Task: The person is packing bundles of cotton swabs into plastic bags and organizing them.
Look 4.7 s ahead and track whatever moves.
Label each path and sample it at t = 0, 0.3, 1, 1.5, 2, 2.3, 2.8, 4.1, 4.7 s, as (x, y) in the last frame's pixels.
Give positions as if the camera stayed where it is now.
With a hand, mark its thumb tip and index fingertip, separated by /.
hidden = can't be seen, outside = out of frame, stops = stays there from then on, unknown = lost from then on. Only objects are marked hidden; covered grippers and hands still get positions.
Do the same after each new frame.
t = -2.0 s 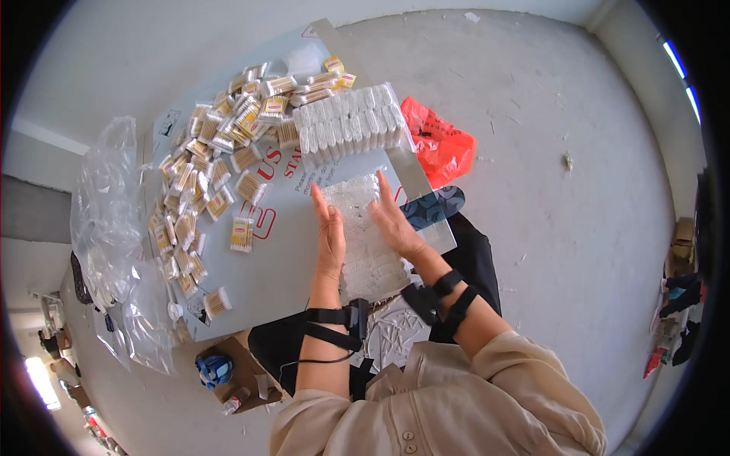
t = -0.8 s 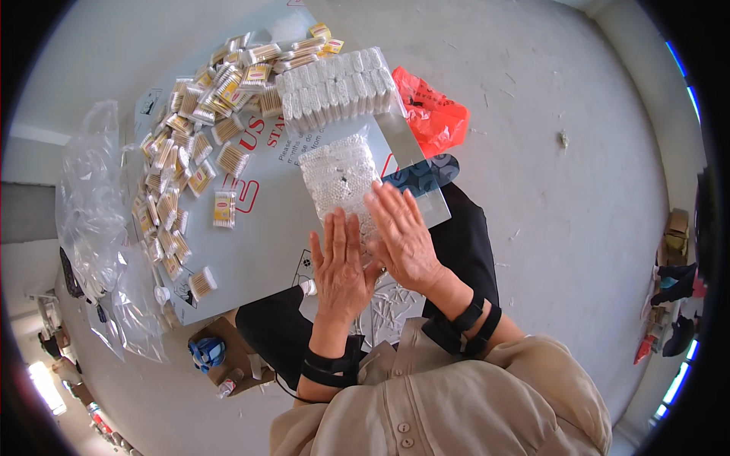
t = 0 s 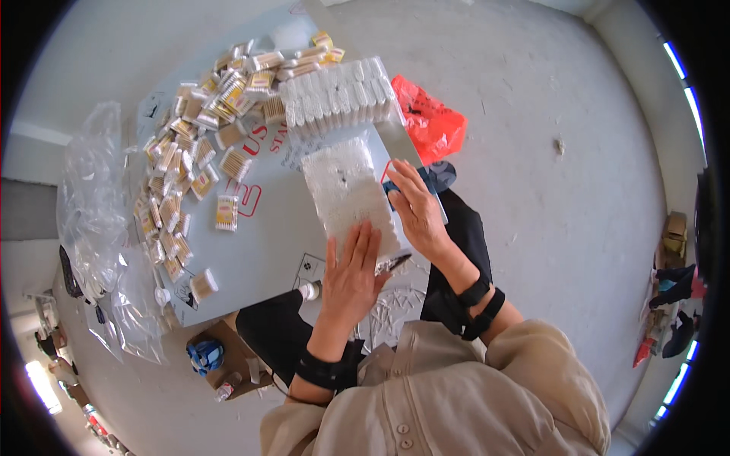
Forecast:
clear bag of cotton swab packs: (350, 203) (348, 205) (348, 211) (348, 207) (330, 192) (333, 198) (335, 197) (336, 198) (341, 201)
left hand: (384, 278)/(373, 232) (374, 278)/(343, 231) (356, 217)/(333, 179) (306, 197)/(311, 195) (269, 247)/(298, 212) (328, 237)/(299, 206) (317, 201)/(299, 189) (338, 204)/(307, 171) (318, 170)/(299, 147)
right hand: (390, 199)/(391, 173) (370, 258)/(371, 209) (348, 220)/(347, 176) (376, 165)/(369, 168) (405, 192)/(374, 184) (391, 203)/(390, 178) (357, 188)/(368, 164) (348, 199)/(348, 161) (386, 235)/(396, 219)

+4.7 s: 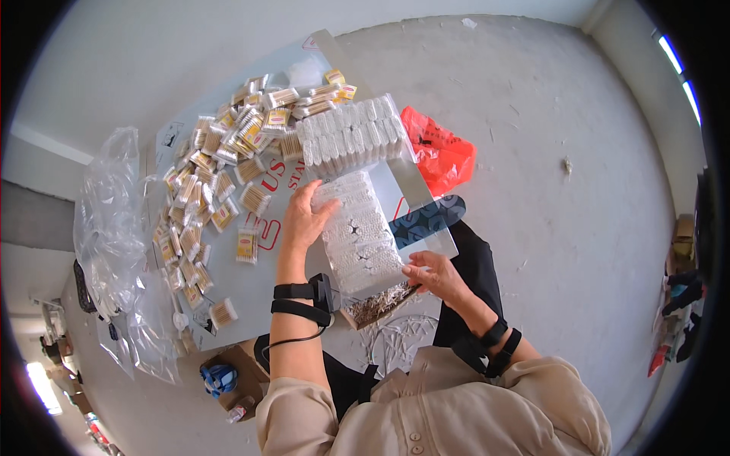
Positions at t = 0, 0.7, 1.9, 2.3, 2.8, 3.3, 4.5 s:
left hand: (336, 205)/(317, 182) (340, 229)/(301, 208) (310, 253)/(285, 233) (377, 250)/(363, 197) (372, 242)/(373, 197) (370, 235)/(366, 193) (376, 207)/(363, 206)
right hand: (401, 267)/(410, 251) (412, 250)/(421, 238) (404, 219)/(410, 191) (382, 209)/(379, 196) (392, 270)/(388, 206) (388, 267)/(393, 209) (384, 263)/(396, 206)

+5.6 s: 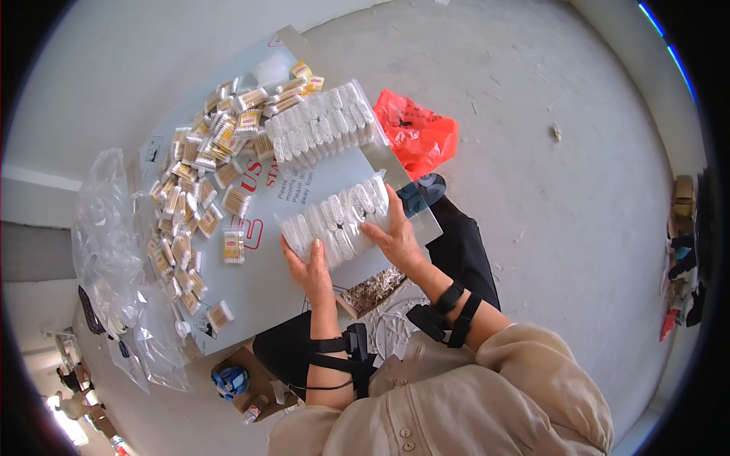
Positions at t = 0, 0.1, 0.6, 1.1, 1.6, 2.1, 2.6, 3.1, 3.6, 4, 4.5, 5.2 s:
clear bag of cotton swab packs: (336, 225) (340, 225) (340, 225) (339, 232) (302, 221) (316, 232) (320, 230) stops
left hand: (317, 241)/(285, 230) (304, 243)/(285, 233) (276, 236)/(279, 241) (315, 220)/(314, 224) (272, 213)/(270, 211) (334, 278)/(329, 268) (357, 239)/(331, 204) (312, 241)/(274, 229) (302, 243)/(286, 230) (286, 237)/(271, 227) (284, 215)/(272, 206) (285, 238)/(271, 221)
right hand: (359, 228)/(387, 186) (369, 220)/(388, 186) (384, 219)/(376, 208) (381, 201)/(375, 194) (389, 188)/(378, 188) (403, 235)/(400, 240) (376, 251)/(374, 274) (378, 229)/(382, 220) (333, 219)/(333, 192) (336, 199)/(337, 176) (320, 189)/(314, 171) (394, 228)/(389, 230)

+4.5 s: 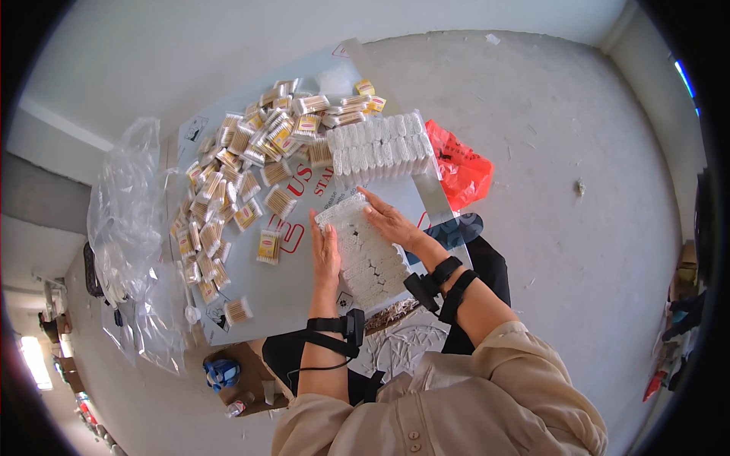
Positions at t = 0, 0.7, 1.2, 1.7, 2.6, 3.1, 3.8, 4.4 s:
left hand: (326, 226)/(312, 213) (323, 247)/(312, 229) (321, 226)/(316, 209) (327, 274)/(323, 244) (341, 268)/(333, 242) (348, 265)/(340, 240) (358, 265)/(355, 241) (368, 262)/(364, 235)
right hand: (367, 208)/(361, 188) (426, 257)/(420, 257) (414, 265)/(415, 252) (419, 245)/(417, 216) (417, 242)/(414, 220) stops

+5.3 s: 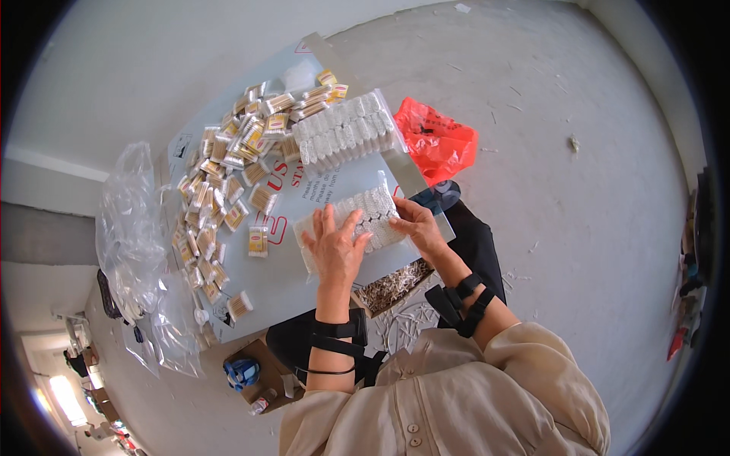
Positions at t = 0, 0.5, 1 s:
right hand: (389, 220)/(387, 199) (387, 222)/(387, 201) (401, 211)/(397, 209)

